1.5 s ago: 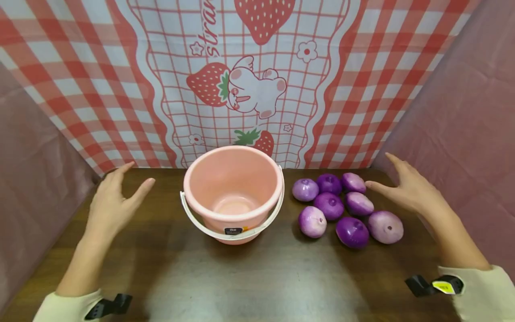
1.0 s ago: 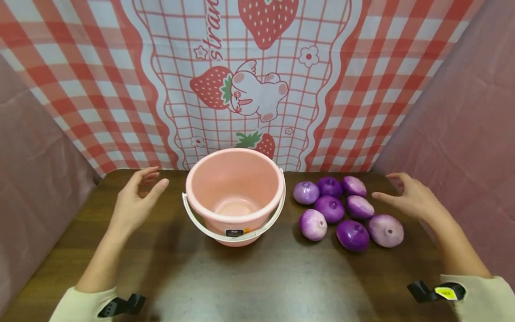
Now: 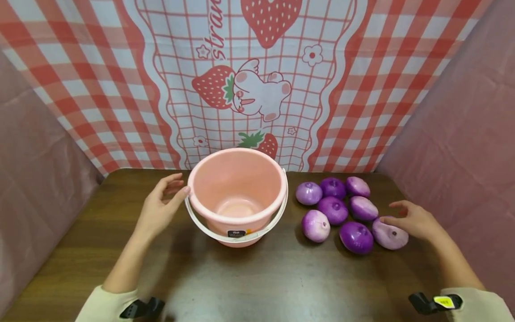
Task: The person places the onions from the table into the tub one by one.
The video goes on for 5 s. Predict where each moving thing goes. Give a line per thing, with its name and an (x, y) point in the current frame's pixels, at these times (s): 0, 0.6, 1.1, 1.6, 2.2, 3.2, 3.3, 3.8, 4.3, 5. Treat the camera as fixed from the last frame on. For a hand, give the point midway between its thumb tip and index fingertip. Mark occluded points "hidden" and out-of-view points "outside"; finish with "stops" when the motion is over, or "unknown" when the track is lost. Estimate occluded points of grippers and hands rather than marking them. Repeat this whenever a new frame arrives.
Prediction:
pale purple onion: (390, 233) (389, 232) (390, 233) (395, 227) (389, 215) (375, 192) (372, 189) (348, 179) (329, 173) (315, 168)
right hand: (389, 212) (389, 218) (388, 220) (393, 214) (389, 201) (374, 179) (372, 176) (348, 166) (327, 160) (313, 157)

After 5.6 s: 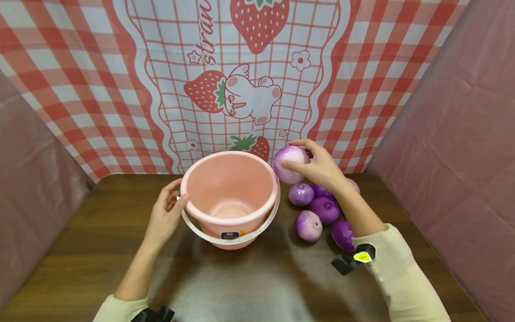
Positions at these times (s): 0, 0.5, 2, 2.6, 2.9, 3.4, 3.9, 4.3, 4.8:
pale purple onion: (291, 165) (278, 165) (253, 168) (244, 171) (241, 171) (239, 171) (236, 174) (234, 176) (232, 178)
right hand: (290, 153) (278, 153) (251, 158) (243, 161) (240, 162) (238, 163) (235, 165) (233, 166) (230, 169)

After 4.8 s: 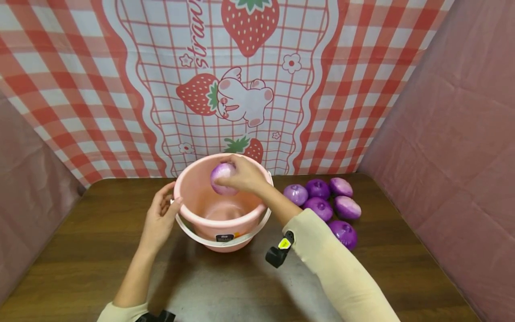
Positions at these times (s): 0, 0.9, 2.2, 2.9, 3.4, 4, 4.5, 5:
pale purple onion: (225, 179) (224, 183) (219, 209) stops
right hand: (224, 171) (221, 178) (224, 172) (230, 170) (232, 167) (239, 161) (250, 158) (262, 157)

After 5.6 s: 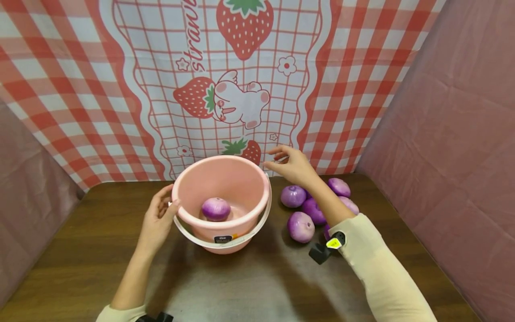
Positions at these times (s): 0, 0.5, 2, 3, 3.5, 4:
right hand: (271, 158) (280, 158) (313, 162) (335, 171) (343, 175) (354, 182)

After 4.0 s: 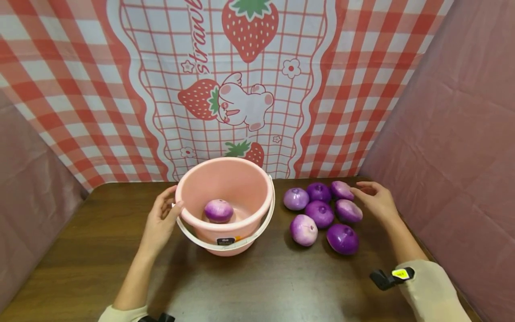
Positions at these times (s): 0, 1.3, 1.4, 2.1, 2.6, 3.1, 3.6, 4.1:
purple and white onion: (348, 211) (348, 211) (348, 211) (347, 211) (346, 210) (350, 209) (355, 203) (356, 197)
right hand: (358, 185) (361, 204) (360, 204) (357, 205) (353, 203) (357, 201) (361, 195) (361, 189)

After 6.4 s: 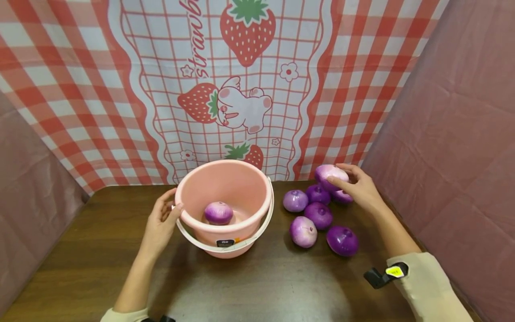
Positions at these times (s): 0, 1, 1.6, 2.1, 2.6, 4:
purple and white onion: (332, 177) (317, 170) (307, 167) (298, 166) (293, 165) (269, 165)
right hand: (338, 171) (322, 163) (312, 162) (304, 160) (298, 159) (274, 160)

